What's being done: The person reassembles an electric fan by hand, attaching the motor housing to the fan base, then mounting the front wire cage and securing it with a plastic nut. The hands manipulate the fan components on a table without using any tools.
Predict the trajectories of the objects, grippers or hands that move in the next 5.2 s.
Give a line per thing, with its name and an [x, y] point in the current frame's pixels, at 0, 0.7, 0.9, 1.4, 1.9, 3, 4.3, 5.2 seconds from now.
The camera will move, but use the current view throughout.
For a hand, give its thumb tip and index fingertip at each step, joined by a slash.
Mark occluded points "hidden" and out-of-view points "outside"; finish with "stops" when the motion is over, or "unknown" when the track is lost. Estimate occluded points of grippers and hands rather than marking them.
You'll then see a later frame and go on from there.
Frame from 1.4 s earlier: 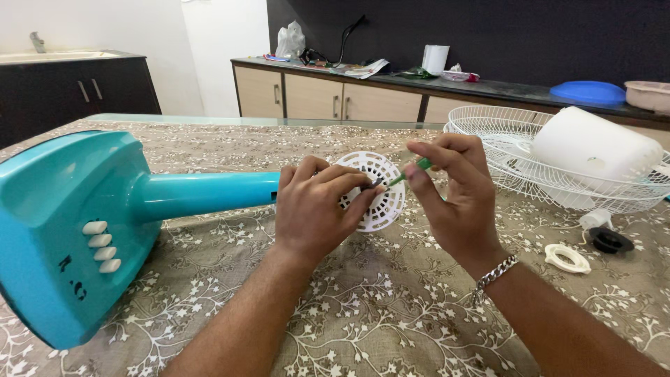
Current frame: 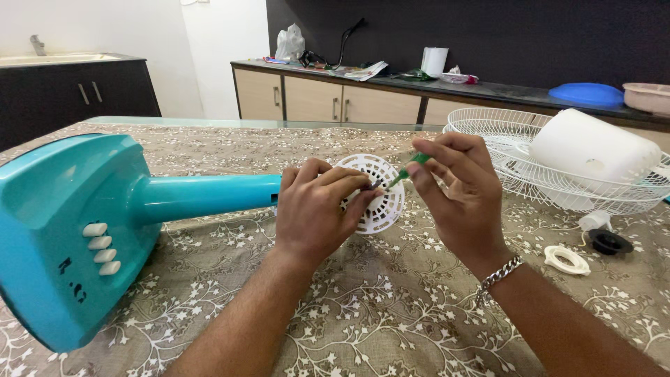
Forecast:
green screwdriver: [410, 169] [411, 168] [410, 168] [410, 171] [412, 174] [409, 173] [408, 177] [449, 168]
right hand: [413, 169]/[414, 146] [412, 174]/[413, 143] [420, 174]/[417, 142] [411, 178]/[411, 151] [413, 182]/[418, 147] [405, 186]/[410, 156] [402, 188]/[403, 160] [451, 147]/[438, 162]

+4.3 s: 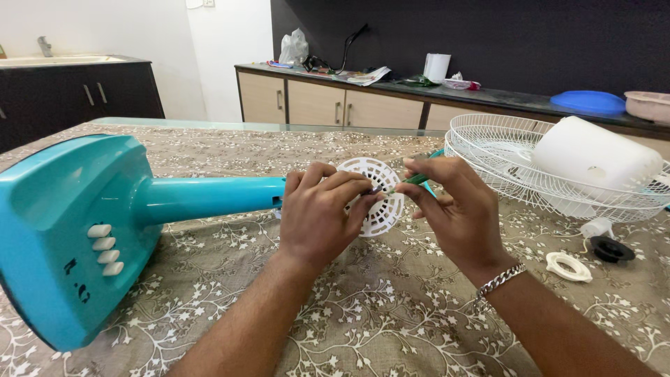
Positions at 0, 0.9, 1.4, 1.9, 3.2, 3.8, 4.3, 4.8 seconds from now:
green screwdriver: [412, 181] [451, 174] [408, 192] [406, 195] [476, 226] [428, 204] [436, 223] [436, 223]
right hand: [406, 192]/[407, 164] [454, 153]/[441, 167] [366, 239]/[388, 167] [365, 241]/[388, 167] [462, 248]/[473, 246] [421, 217]/[418, 213] [407, 233]/[419, 225] [412, 222]/[413, 220]

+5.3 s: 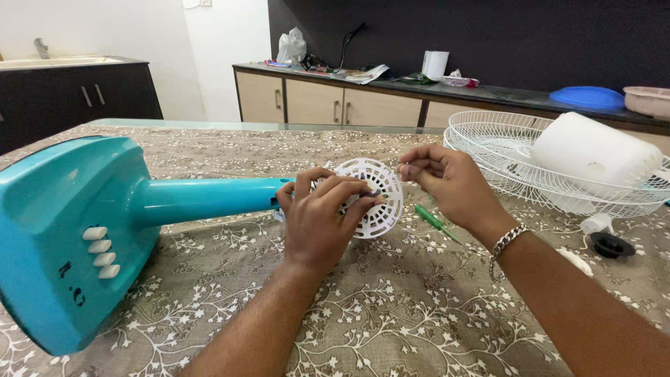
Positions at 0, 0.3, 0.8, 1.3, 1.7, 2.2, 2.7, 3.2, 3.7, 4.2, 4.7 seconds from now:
green screwdriver: [435, 223] [435, 223] [435, 223] [435, 223] [435, 223] [435, 223] [434, 223] [442, 133] [408, 160] [407, 159] [392, 162]
right hand: [407, 172]/[402, 165] [387, 170]/[380, 161] [374, 183]/[371, 175] [370, 187]/[367, 178] [372, 193]/[369, 182] [389, 171]/[398, 169] [433, 233]/[440, 213] [428, 143]/[429, 133] [392, 168]/[397, 158] [389, 168]/[398, 159] [376, 174]/[401, 128]

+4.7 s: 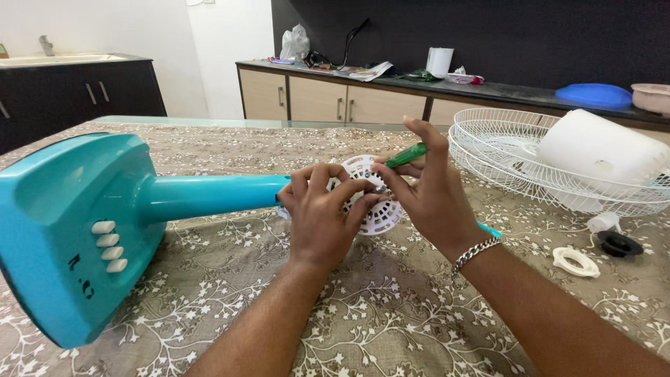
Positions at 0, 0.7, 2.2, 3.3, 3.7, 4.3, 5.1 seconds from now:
green screwdriver: [399, 159] [385, 157] [389, 156] [381, 162] [379, 159] [380, 153] [385, 144]
right hand: [381, 172]/[406, 126] [384, 160]/[376, 129] [393, 162]/[385, 129] [382, 166]/[373, 139] [386, 161]/[374, 135] [381, 164]/[374, 135] [379, 157]/[388, 127]

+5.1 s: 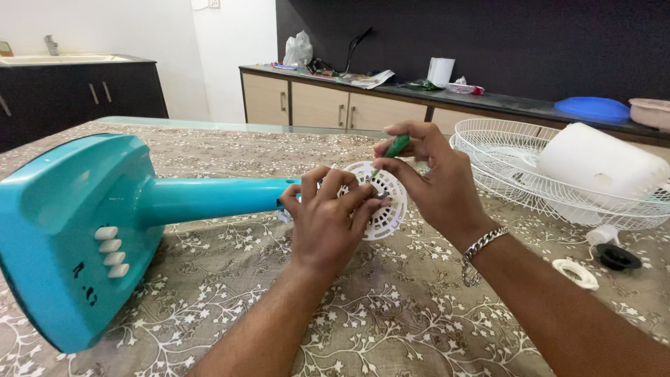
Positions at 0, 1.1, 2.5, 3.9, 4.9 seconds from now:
green screwdriver: [392, 152] [488, 237] [396, 222] [397, 239] [463, 195]
left hand: [380, 205]/[371, 195] [379, 196]/[370, 193] [375, 188]/[369, 186] stops
right hand: [383, 164]/[393, 135] [475, 265]/[480, 259] [375, 229]/[377, 210] [374, 238]/[378, 219] [458, 179]/[453, 179]

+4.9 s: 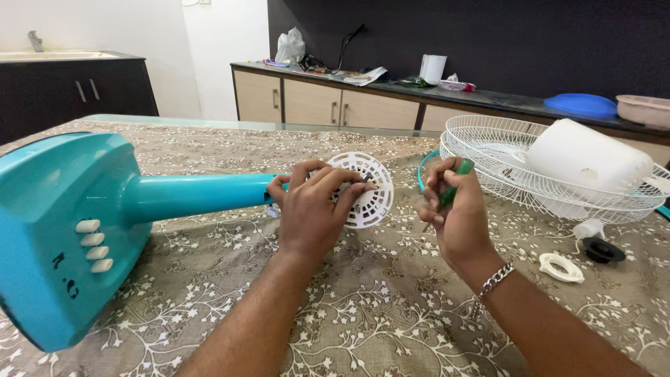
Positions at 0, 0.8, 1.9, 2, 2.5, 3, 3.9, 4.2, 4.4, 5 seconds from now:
green screwdriver: [450, 191] [414, 194] [400, 199] [399, 198] [390, 198] [376, 199] [376, 201] [380, 197] [377, 193] [381, 199]
right hand: [446, 175]/[440, 175] [405, 199]/[404, 190] [385, 206]/[391, 194] [383, 209]/[390, 196] [372, 208]/[388, 179] [372, 206]/[368, 171] [376, 211]/[371, 181] [375, 207]/[371, 178] [382, 200]/[376, 161] [378, 209]/[381, 168]

